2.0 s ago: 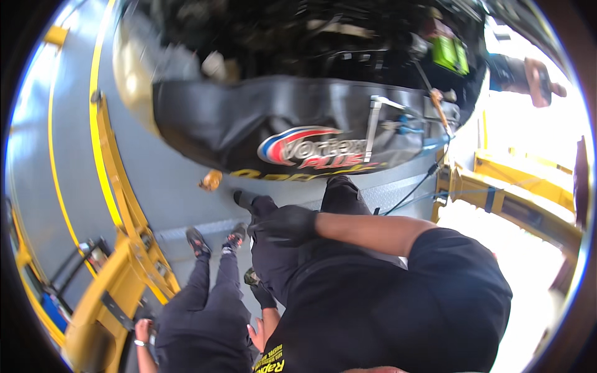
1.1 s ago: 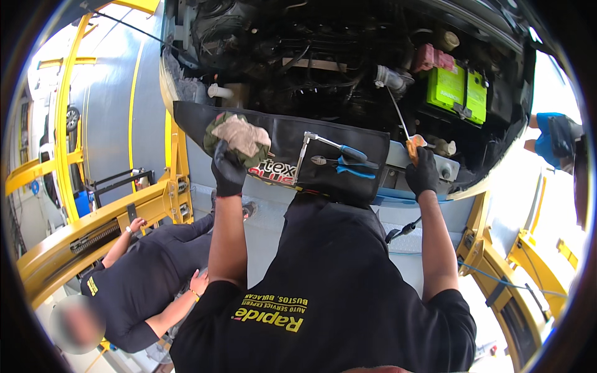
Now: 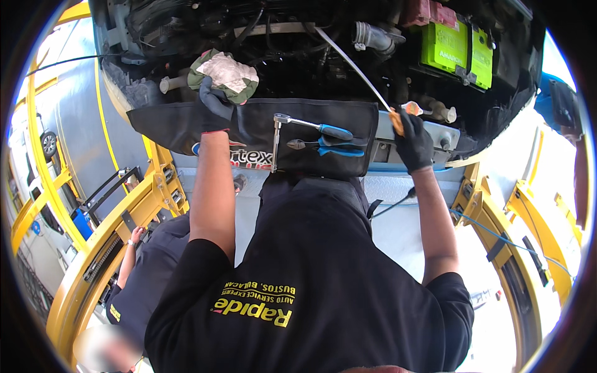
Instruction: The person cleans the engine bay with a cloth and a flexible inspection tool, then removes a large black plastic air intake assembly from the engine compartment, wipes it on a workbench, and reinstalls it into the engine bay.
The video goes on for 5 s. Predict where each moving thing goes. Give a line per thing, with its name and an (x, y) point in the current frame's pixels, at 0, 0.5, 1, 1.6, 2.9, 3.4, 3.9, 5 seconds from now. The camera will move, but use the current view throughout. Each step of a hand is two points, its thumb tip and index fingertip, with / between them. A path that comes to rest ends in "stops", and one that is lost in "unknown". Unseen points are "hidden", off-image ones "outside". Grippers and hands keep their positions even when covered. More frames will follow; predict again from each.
orange air blow gun with long metal nozzle: (396, 122) (364, 113) (325, 58) (329, 44) (374, 47) (339, 48) (356, 67) (400, 91)
pink and camouflage cloth: (224, 76) (181, 16) hidden hidden outside outside outside (274, 7)
left hand: (207, 75)/(215, 63) (198, 25)/(187, 15) outside outside outside outside (261, 8)/outside (315, 6)/outside
right hand: (395, 130)/(398, 108) (356, 124)/(360, 103) (314, 71)/(322, 61) (316, 54)/(327, 45) (362, 55)/(372, 49) (330, 58)/(338, 51) (345, 77)/(352, 65) (389, 104)/(394, 92)

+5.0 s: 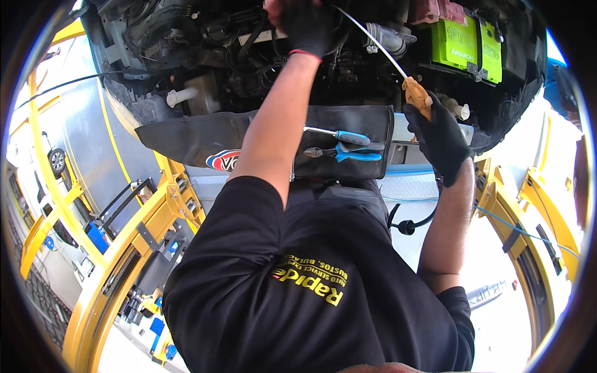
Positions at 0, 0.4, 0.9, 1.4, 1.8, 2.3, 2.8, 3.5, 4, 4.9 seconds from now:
orange air blow gun with long metal nozzle: (417, 96) (433, 95) (438, 102) (425, 102) (425, 105) (387, 85) (395, 76) (346, 72) (346, 80) (369, 97)
pink and camouflage cloth: (280, 11) (296, 4) (300, 3) (290, 7) (261, 6) (240, 17) (242, 6) (214, 11) (206, 21) (250, 40)
left hand: (322, 8)/outside (333, 20)/(331, 1) (320, 15)/(317, 4) (318, 16)/(315, 9) (247, 17)/(243, 17) (259, 19)/(255, 16) outside (224, 20)/(224, 11) (219, 31)/(221, 26) (260, 50)/(259, 49)
right hand: (407, 110)/(411, 97) (421, 108)/(426, 94) (426, 112)/(429, 100) (417, 114)/(420, 104) (414, 119)/(417, 105) (381, 101)/(385, 87) (381, 89)/(388, 80) (338, 90)/(340, 75) (338, 98)/(341, 83) (360, 110)/(364, 96)

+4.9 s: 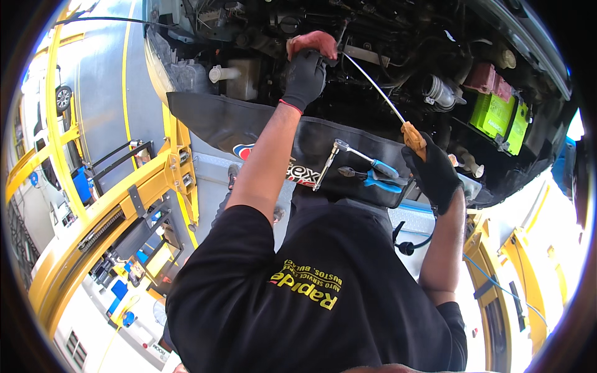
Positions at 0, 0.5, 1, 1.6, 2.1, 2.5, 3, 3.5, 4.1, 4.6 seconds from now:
orange air blow gun with long metal nozzle: (414, 140) (428, 148) (445, 174) (423, 174) (427, 194) (422, 187) (411, 164) (423, 165) (412, 169) (419, 178)
pink and camouflage cloth: (312, 44) (330, 37) (344, 49) (342, 50) (346, 78) (352, 95) hidden hidden hidden hidden
left hand: (320, 57)/(319, 55) (330, 52)/(333, 48) (356, 62)/(356, 59) (355, 66)/(355, 61) (353, 96)/(352, 90) (351, 89)/(348, 77) (340, 92)/(334, 77) (364, 95)/(366, 72) (364, 90)/(366, 69) (356, 86)/(356, 66)
right hand: (404, 149)/(409, 137) (416, 159)/(422, 147) (434, 181)/(440, 170) (415, 188)/(422, 176) (421, 205)/(426, 193) (419, 201)/(423, 192) (410, 179)/(408, 164) (422, 181)/(422, 170) (417, 182)/(418, 168) (420, 193)/(421, 180)

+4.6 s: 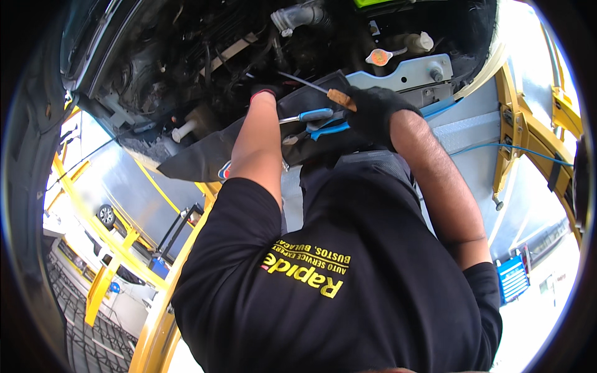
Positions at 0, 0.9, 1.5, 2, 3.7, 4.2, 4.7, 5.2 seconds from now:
orange air blow gun with long metal nozzle: (341, 100) (421, 109) (437, 116) (428, 120) (467, 115) (463, 111) (460, 111) (458, 110)
pink and camouflage cloth: hidden (304, 3) (300, 3) (315, 2) (362, 33) (350, 18) (358, 29) (357, 33)
left hand: (276, 64)/(264, 50) (300, 22)/(296, 17) (307, 16)/(304, 0) (327, 31)/(327, 20) (365, 46)/(372, 35) (372, 44)/(379, 35) (369, 55)/(379, 45) (366, 52)/(364, 35)
right hand: (350, 113)/(351, 99) (418, 125)/(419, 105) (432, 129)/(434, 112) (426, 133)/(428, 120) (460, 126)/(460, 111) (456, 121)/(456, 107) stops

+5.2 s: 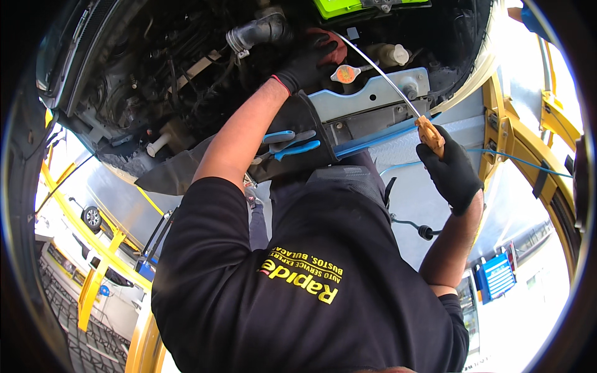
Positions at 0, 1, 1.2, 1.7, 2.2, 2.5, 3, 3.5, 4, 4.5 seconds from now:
orange air blow gun with long metal nozzle: (430, 135) (438, 139) (445, 136) (449, 148) (451, 167) (451, 159) (454, 153) (453, 158) (451, 163) (467, 165)
pink and camouflage cloth: (327, 45) hidden hidden (317, 56) (318, 56) (319, 56) (321, 56) (310, 31) (294, 1) outside
left hand: (336, 65)/(335, 46) (320, 58)/(323, 48) (320, 67)/(322, 58) (320, 62)/(322, 55) (310, 13)/(308, 7) (313, 12)/(311, 8) (302, 39)/(304, 43) outside (315, 2)/outside outside
right hand: (421, 147)/(424, 133) (429, 153)/(433, 134) (434, 149)/(438, 132) (439, 160)/(441, 147) (441, 179)/(441, 164) (440, 172)/(440, 155) (445, 165)/(444, 148) (441, 167)/(441, 149) (435, 174)/(436, 156) (450, 174)/(452, 152)

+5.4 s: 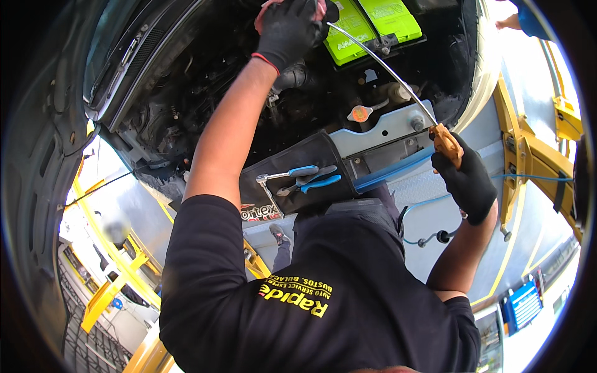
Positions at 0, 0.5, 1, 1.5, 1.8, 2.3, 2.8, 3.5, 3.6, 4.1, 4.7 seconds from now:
orange air blow gun with long metal nozzle: (446, 145) (450, 153) (455, 152) (453, 151) (457, 134) (469, 180) (463, 202) (523, 155) (528, 149) (537, 134) (538, 103)
pink and camouflage cloth: (291, 9) (270, 14) (279, 15) (284, 4) (287, 16) (356, 67) (360, 51) (377, 68) (383, 47) (413, 36) outside
left hand: (315, 11)/outside (318, 1)/outside (328, 6)/outside (301, 15)/outside (309, 27)/(304, 14) (333, 51)/(331, 51) (344, 39)/(354, 34) (358, 66)/(358, 58) (370, 47)/(363, 39) (409, 40)/(401, 35) outside
right hand: (435, 157)/(436, 137) (438, 164)/(440, 146) (446, 162)/(446, 145) (447, 163)/(443, 143) (446, 149)/(444, 133) (456, 192)/(456, 176) (452, 215)/(454, 199) (517, 166)/(513, 152) (523, 162)/(517, 148) (535, 147)/(527, 131) (539, 115)/(532, 105)

